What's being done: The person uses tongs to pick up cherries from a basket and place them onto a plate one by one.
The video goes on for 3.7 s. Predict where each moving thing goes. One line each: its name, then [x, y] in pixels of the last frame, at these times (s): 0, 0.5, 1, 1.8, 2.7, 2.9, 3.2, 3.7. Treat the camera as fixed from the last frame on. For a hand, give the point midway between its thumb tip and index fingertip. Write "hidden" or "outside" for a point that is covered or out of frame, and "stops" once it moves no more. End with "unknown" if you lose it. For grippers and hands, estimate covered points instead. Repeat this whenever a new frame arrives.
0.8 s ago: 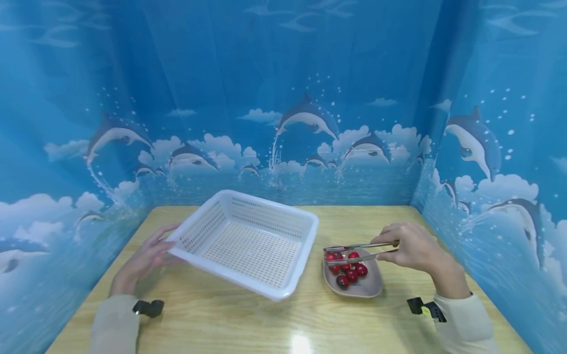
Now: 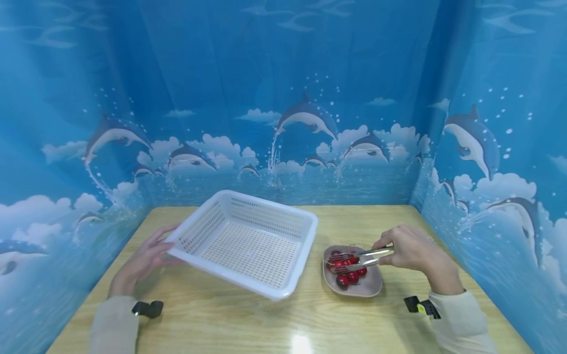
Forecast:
metal tongs: [362, 259] [362, 255] [366, 240] [381, 224] [372, 233] stops
right hand: [375, 262] [374, 257] [378, 241] [389, 229] [381, 239] [381, 242] stops

